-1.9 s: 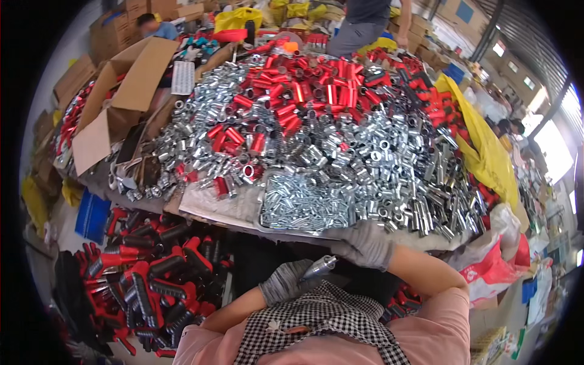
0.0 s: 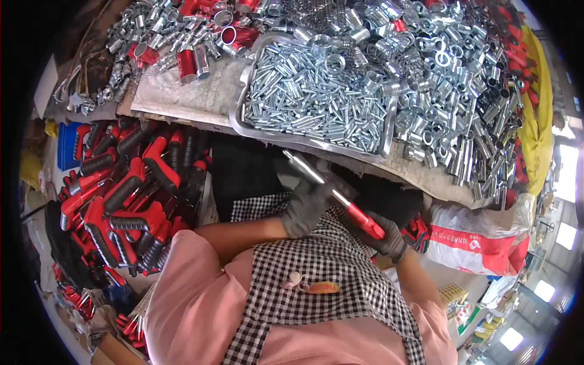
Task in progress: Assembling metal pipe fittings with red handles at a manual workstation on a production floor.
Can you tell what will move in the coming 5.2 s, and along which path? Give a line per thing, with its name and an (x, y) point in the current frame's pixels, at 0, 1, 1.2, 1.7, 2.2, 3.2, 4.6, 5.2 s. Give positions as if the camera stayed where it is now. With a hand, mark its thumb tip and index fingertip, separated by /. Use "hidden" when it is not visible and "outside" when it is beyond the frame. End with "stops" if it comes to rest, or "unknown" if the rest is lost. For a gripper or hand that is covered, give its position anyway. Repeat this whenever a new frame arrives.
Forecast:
red-handled tool with chrome barrel: (338, 196) (343, 194) (349, 187) (350, 191) hidden hidden (346, 215) (395, 277)
left hand: (334, 197)/(336, 185) (322, 175)/(328, 164) (342, 169)/(352, 169) (345, 180)/(352, 185) (342, 167)/(347, 171) (367, 193)/(369, 188) (300, 161)/(312, 174) (441, 292)/(413, 280)
right hand: (363, 238)/(362, 215) (376, 229)/(369, 199) (357, 204)/(348, 194) (349, 195)/(341, 185) (332, 168)/(333, 158) (281, 164)/(284, 155) (361, 218)/(344, 217) (402, 264)/(381, 255)

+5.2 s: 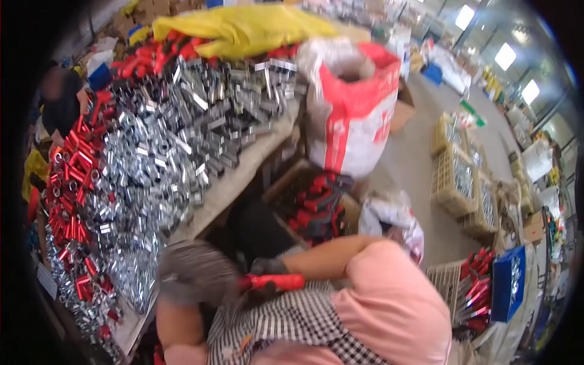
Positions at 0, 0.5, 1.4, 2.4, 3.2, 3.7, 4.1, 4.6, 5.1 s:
red-handled tool with chrome barrel: (245, 282) (366, 215) hidden hidden hidden hidden hidden hidden hidden
thin steel rod: hidden hidden hidden hidden hidden (132, 257) (160, 266) (179, 269) (191, 275)
slotted silver inner tube: hidden hidden hidden hidden hidden hidden hidden (87, 279) (152, 281)
left hand: (171, 288)/(180, 295) (191, 223)/(196, 219) (187, 270)/(190, 268) (84, 257)/(85, 258) (67, 268)/(63, 264) (124, 267)/(120, 262) (100, 266)/(96, 263) (89, 284)/(88, 275) (153, 285)/(140, 271)
right hand: (287, 247)/(270, 265) (383, 223)/(376, 214) (270, 211)/(269, 214) (156, 285)/(143, 286) (153, 284)/(142, 282) (125, 255)/(125, 246) (148, 261)/(148, 255) (170, 266)/(172, 271) (191, 281)/(185, 273)

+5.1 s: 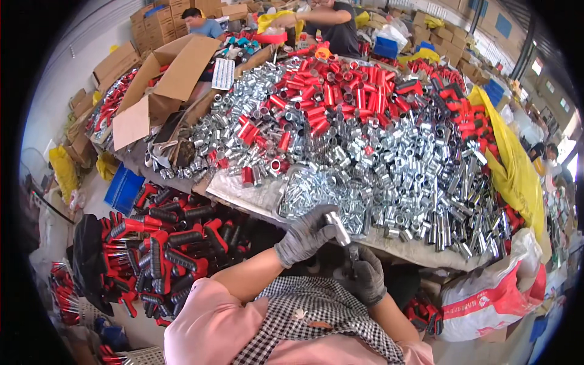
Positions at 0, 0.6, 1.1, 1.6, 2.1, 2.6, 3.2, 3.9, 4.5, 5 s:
thin steel rod: (353, 259) (383, 278) hidden hidden hidden hidden hidden hidden hidden hidden
slotted silver inner tube: (338, 228) (391, 253) (390, 246) (378, 247) (341, 265) (348, 264) (417, 253) (426, 251) (382, 239) (436, 244)
chrome outer barrel tube: hidden hidden hidden hidden hidden hidden hidden (438, 170) (365, 256) (362, 236)
left hand: (337, 232)/(338, 212) (352, 272)/(351, 267) (339, 220)/(336, 204) (327, 200)/(329, 191) (327, 274)/(340, 258) (335, 268)/(346, 255) (425, 189)/(437, 185) (431, 186)/(427, 174) (373, 274)/(378, 255) (353, 254)/(366, 238)
right hand: (350, 262)/(349, 252) (395, 255)/(388, 241) (391, 272)/(390, 252) (385, 264)/(389, 248) (348, 276)/(354, 261) (339, 277)/(348, 244) (415, 267)/(419, 260) (423, 264)/(426, 257) (385, 264)/(398, 248) (424, 260)/(434, 250)

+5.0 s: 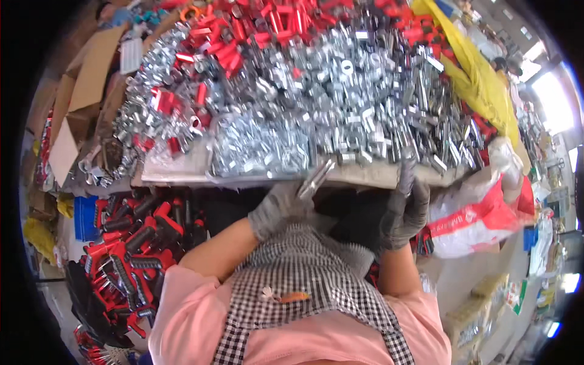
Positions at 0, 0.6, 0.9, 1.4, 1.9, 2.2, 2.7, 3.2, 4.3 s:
slotted silver inner tube: (405, 175) (333, 169) (319, 195) (324, 217) hidden hidden hidden hidden hidden
chrome outer barrel tube: (316, 180) (271, 187) (264, 179) (283, 204) (288, 224) (304, 195) (306, 201) (300, 218) (312, 218)
left hand: (310, 203)/(322, 181) (270, 179)/(278, 181) (261, 176)/(246, 146) (274, 205)/(267, 191) (282, 211)/(280, 217) (285, 161)/(280, 146) (276, 158)/(279, 155) (288, 196)/(288, 198) (302, 229)/(296, 217)
right hand: (395, 196)/(405, 182) (341, 187)/(342, 179) (329, 211)/(333, 198) (315, 225)/(321, 212) (291, 241)/(292, 213) (313, 216)/(314, 198) (313, 219)/(317, 201) (302, 233)/(311, 206) (323, 227)/(330, 209)

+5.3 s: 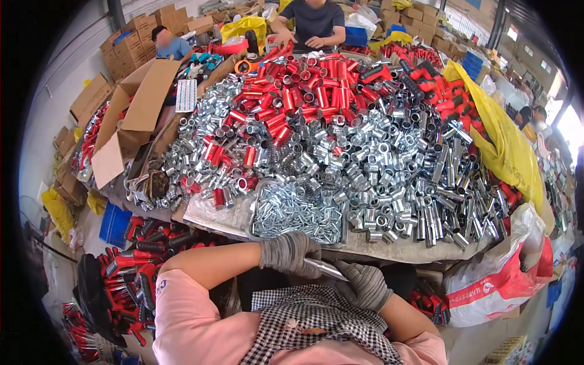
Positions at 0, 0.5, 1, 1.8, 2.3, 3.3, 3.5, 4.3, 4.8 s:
chrome outer barrel tube: (321, 267) (343, 238) (366, 234) (293, 277) (276, 289) hidden hidden hidden hidden
red metal sleeve: hidden hidden (338, 110) (289, 239) (280, 256) (297, 268) (307, 262) (304, 248) (305, 253)
red and black pistol-grip handle: hidden hidden hidden hidden hidden hidden hidden (424, 80) (421, 181)
left hand: (316, 277)/(312, 264) (343, 123)/(351, 102) (341, 113)/(336, 97) (283, 242)/(296, 215) (278, 271)/(294, 263) (298, 275)/(294, 266) (314, 273)/(307, 258) (311, 258)/(305, 248) (304, 261)/(299, 246)
right hand: (340, 285)/(339, 261) (358, 263)/(358, 245) (376, 260)/(362, 248) (306, 283)/(288, 273) (321, 233)/(329, 218) (313, 267)/(308, 254) (325, 266)/(318, 253) (411, 84)/(427, 84) (422, 180)/(410, 164)

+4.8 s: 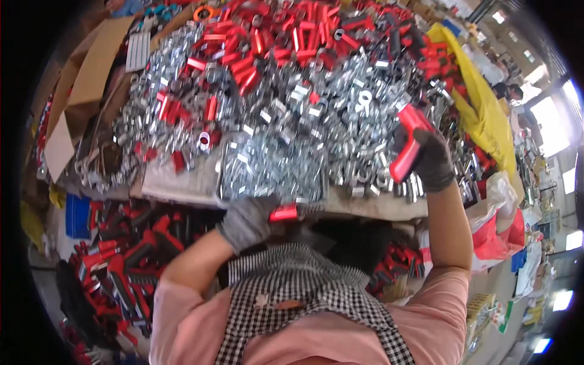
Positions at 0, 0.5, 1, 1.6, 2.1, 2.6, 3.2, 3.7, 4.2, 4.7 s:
chrome outer barrel tube: hidden (241, 234) (247, 230) (249, 226) (251, 222) (234, 208) (211, 185) (217, 187) (247, 236) (221, 231)
red metal sleeve: (283, 214) (291, 235) (301, 243) (298, 260) (306, 239) (297, 244) (251, 224) (241, 244) hidden hidden
dark coil spring: (310, 211) (314, 239) hidden hidden hidden hidden hidden hidden hidden hidden
red and black pistol-grip handle: (415, 137) (352, 248) (347, 256) (350, 250) (344, 256) (340, 243) (284, 257) (258, 269) (223, 276) (209, 271)
left hand: (282, 223)/(275, 206) (275, 247)/(275, 225) (279, 239)/(278, 226) (272, 263)/(275, 254) (280, 237)/(278, 222) (276, 255)/(275, 244) (199, 188)/(201, 168) (222, 199)/(232, 209) (259, 254)/(265, 246) (227, 230)/(237, 224)
right hand: (419, 136)/(401, 118) (343, 254)/(330, 231) (330, 265)/(319, 248) (333, 266)/(321, 249) (328, 260)/(323, 246) (325, 258)/(317, 240) (279, 255)/(268, 229) (270, 271)/(254, 237) (247, 176)/(240, 158) (202, 142)/(202, 139)

